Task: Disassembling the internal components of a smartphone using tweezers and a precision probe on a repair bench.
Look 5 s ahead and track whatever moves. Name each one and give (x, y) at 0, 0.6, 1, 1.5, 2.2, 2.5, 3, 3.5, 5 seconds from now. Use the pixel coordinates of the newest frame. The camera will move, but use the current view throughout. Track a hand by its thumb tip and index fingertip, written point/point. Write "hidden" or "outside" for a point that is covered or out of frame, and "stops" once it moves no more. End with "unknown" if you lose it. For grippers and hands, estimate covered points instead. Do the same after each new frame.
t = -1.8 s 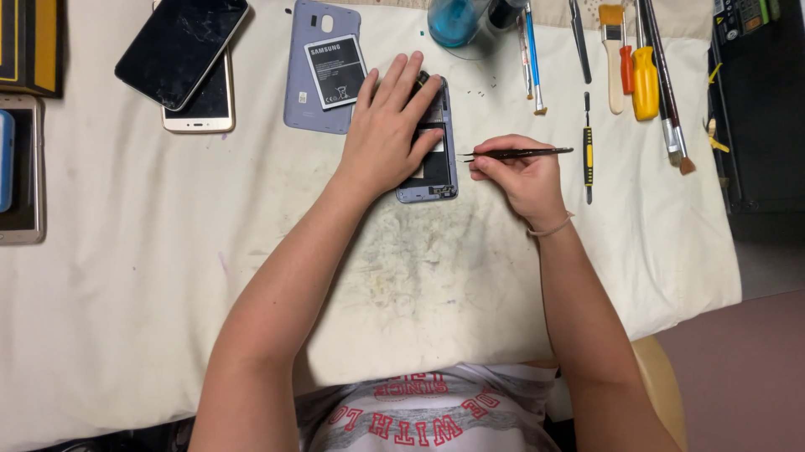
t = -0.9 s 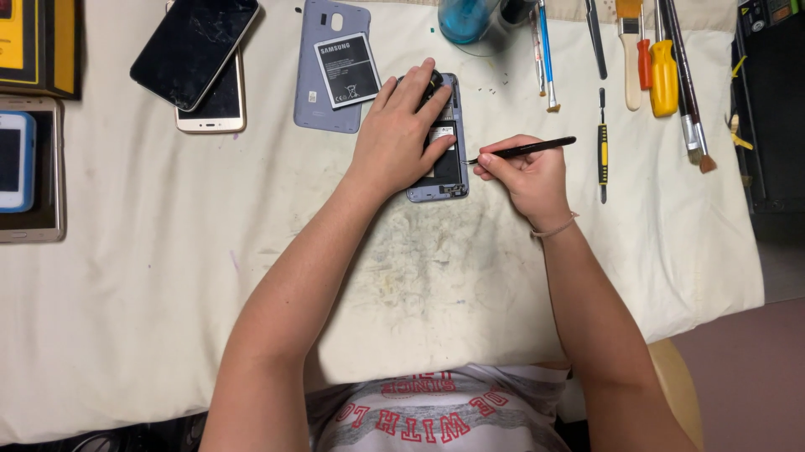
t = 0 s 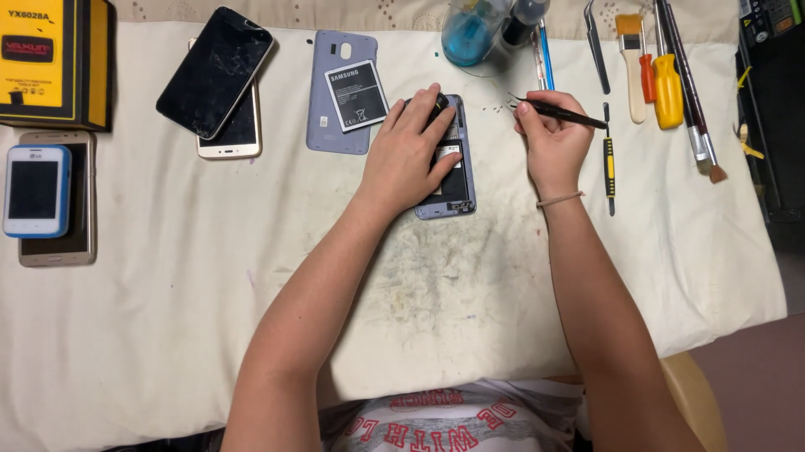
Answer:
black curved tweezers: (560, 113) (556, 178) (553, 193) stops
black and yellow precision screwdriver: (439, 105) (432, 86) (421, 104) (338, 57) (355, 53) (509, 149) (534, 181) (534, 182) (493, 193)
left hand: (458, 155)/(451, 109) (435, 116)/(455, 81) (440, 112)/(423, 58) (321, 57)/(303, 59) (335, 38)/(335, 38) (516, 165)/(522, 146) (430, 225)/(440, 123) (425, 229)/(440, 122) (477, 159)/(493, 110)
right hand: (523, 103)/(529, 98) (550, 176)/(580, 197) (538, 174)/(571, 170) (540, 161)/(569, 173) (549, 147)/(583, 147) (494, 173)/(499, 169) (495, 190)/(496, 192) (494, 191)/(496, 192) (466, 195)/(485, 182)

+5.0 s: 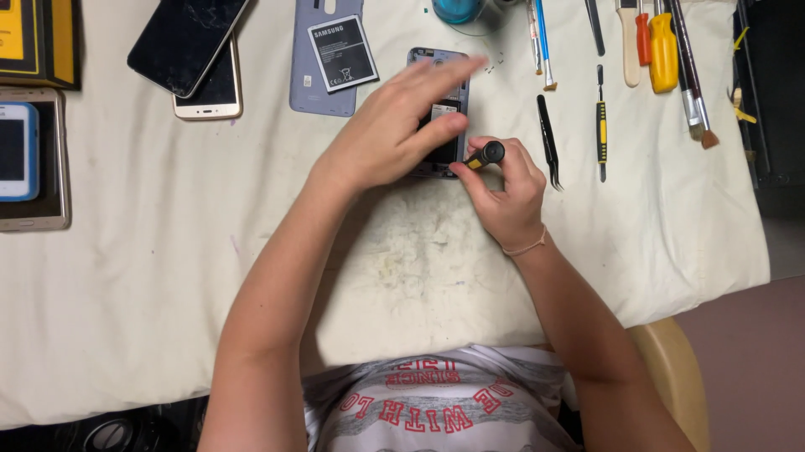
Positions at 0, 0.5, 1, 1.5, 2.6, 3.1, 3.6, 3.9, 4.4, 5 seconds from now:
black and yellow precision screwdriver: (482, 157) (477, 150) (491, 146) (492, 144) (502, 136) (503, 141) stops
left hand: (465, 115)/(483, 63) (439, 184)/(413, 77) (409, 203)/(414, 77) (388, 159)/(402, 57) (483, 134)/(501, 141) (487, 137)/(490, 157) (505, 150)/(501, 156) (504, 149)/(500, 155) (505, 152)/(499, 158) (505, 146)/(498, 152)
right hand: (455, 160)/(474, 145) (468, 162)/(481, 124) (476, 156)/(511, 135) (513, 150)/(522, 128) (472, 163)/(475, 128) (461, 164)/(479, 134) (463, 169)/(483, 140) (457, 167)/(482, 145) (460, 161)/(476, 150) (461, 162)/(477, 142)

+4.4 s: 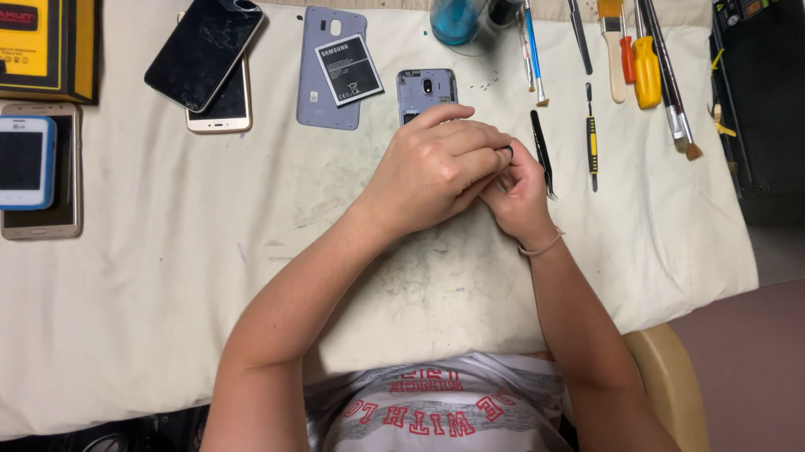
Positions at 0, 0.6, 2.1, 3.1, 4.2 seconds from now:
black curved tweezers: (541, 152) (541, 152) (535, 180) (518, 181) (528, 107)
black and yellow precision screwdriver: (503, 156) (503, 151) (305, 197) stops
left hand: (504, 161)/(498, 166) (503, 155)/(497, 161) (426, 203)/(415, 96) (416, 202)/(416, 97) (428, 186)/(413, 98)
right hand: (461, 171)/(476, 160) (461, 172)/(477, 153) (500, 180)/(509, 176) (483, 184)/(494, 178) (499, 101)/(510, 99)

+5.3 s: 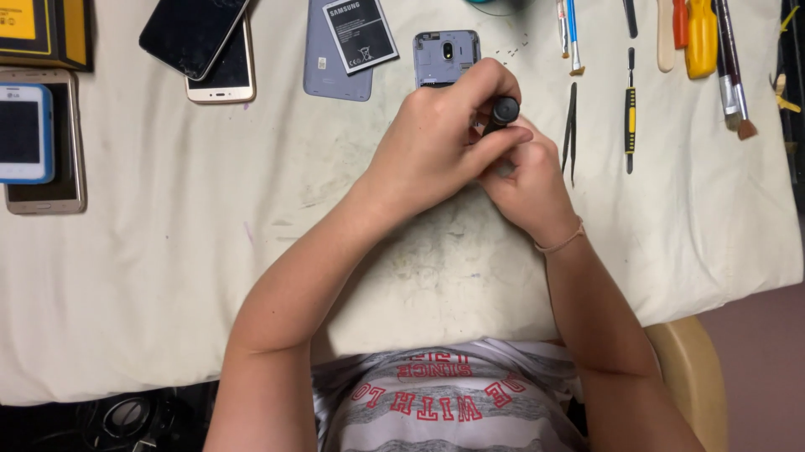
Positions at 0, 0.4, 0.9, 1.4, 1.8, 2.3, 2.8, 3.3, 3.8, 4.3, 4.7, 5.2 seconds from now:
black and yellow precision screwdriver: (499, 117) (542, 139) (523, 145) (493, 150) (510, 134) (498, 131) hidden hidden hidden hidden hidden hidden
left hand: (515, 130)/(503, 110) (460, 179)/(469, 10) (434, 177)/(451, 97) (513, 166)/(551, 126) (491, 136)/(483, 156) (456, 131)/(473, 146) (457, 138)/(469, 159) (456, 134)/(463, 155) (456, 136)/(468, 160) (446, 142)/(461, 163) (455, 144)/(469, 163) (451, 138)/(467, 156)
right hand: (477, 150)/(472, 131) (479, 137)/(499, 134) (468, 148)/(479, 151) (460, 150)/(467, 126) (485, 150)/(491, 153) (474, 155)/(495, 153) (476, 153)/(478, 145) (477, 160)/(477, 134) (461, 165)/(484, 110) (470, 160)/(487, 155) (468, 170)/(479, 125) (471, 168)/(479, 149)

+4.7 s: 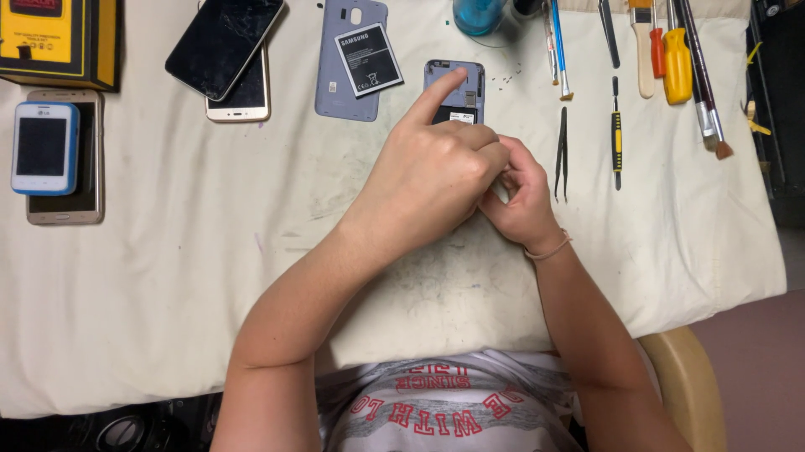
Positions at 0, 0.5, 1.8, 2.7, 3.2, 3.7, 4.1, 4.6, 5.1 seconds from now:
black curved tweezers: (561, 152) (561, 152) (561, 152) (559, 158) (529, 176) (521, 178) (519, 180) (535, 165) (570, 106)
black and yellow precision screwdriver: hidden hidden hidden (410, 204) (406, 221) (406, 221) (406, 221) (406, 221) (400, 209)
left hand: (462, 156)/(474, 173) (459, 151)/(473, 167) (460, 153)/(477, 171) (421, 155)/(418, 165) (408, 163)/(412, 143) (430, 177)/(430, 145) (430, 177)/(432, 145) (432, 175)/(434, 143) (425, 168)/(414, 165)
right hand: (471, 182)/(481, 142) (473, 182)/(481, 164) (471, 177)/(479, 139) (530, 160)/(543, 157) (490, 174)/(498, 170) (486, 175)/(497, 175) (480, 178)/(490, 174) (498, 157)/(513, 164) (542, 95)/(557, 86)

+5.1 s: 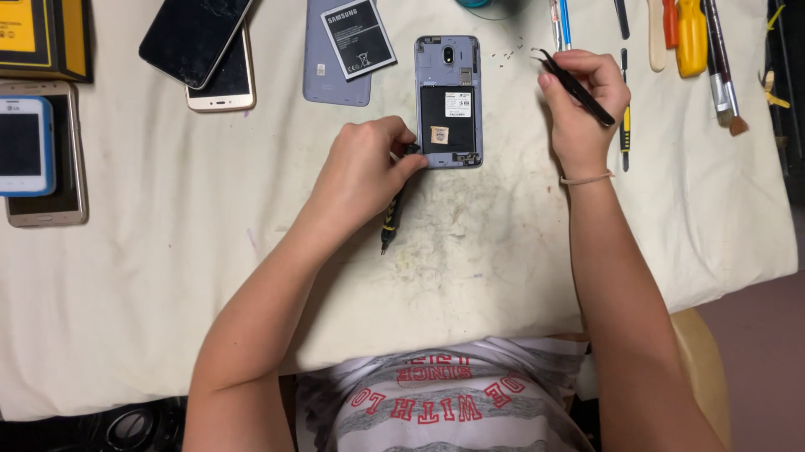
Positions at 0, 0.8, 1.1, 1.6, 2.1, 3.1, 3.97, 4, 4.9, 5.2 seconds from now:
black curved tweezers: (575, 88) (583, 86) (582, 83) (565, 107) stops
black and yellow precision screwdriver: (395, 205) (419, 150) (435, 118) (481, 151) (513, 148) (508, 145) hidden hidden (474, 146) (479, 150)
left hand: (420, 160)/(409, 156) (435, 117)/(416, 109) (451, 124)/(438, 99) (497, 173)/(470, 88) (431, 174)/(436, 123) (435, 177)/(437, 121) (478, 161)/(478, 156) (478, 160)/(478, 155) stops
right hand: (545, 75)/(561, 65) (554, 78)/(547, 49) (577, 101)/(582, 109) (447, 160)/(450, 151) (460, 147)/(471, 159) (455, 149)/(466, 153) (450, 157)/(455, 163) (450, 157)/(453, 162) (456, 157)/(459, 166) (459, 163)/(460, 130)

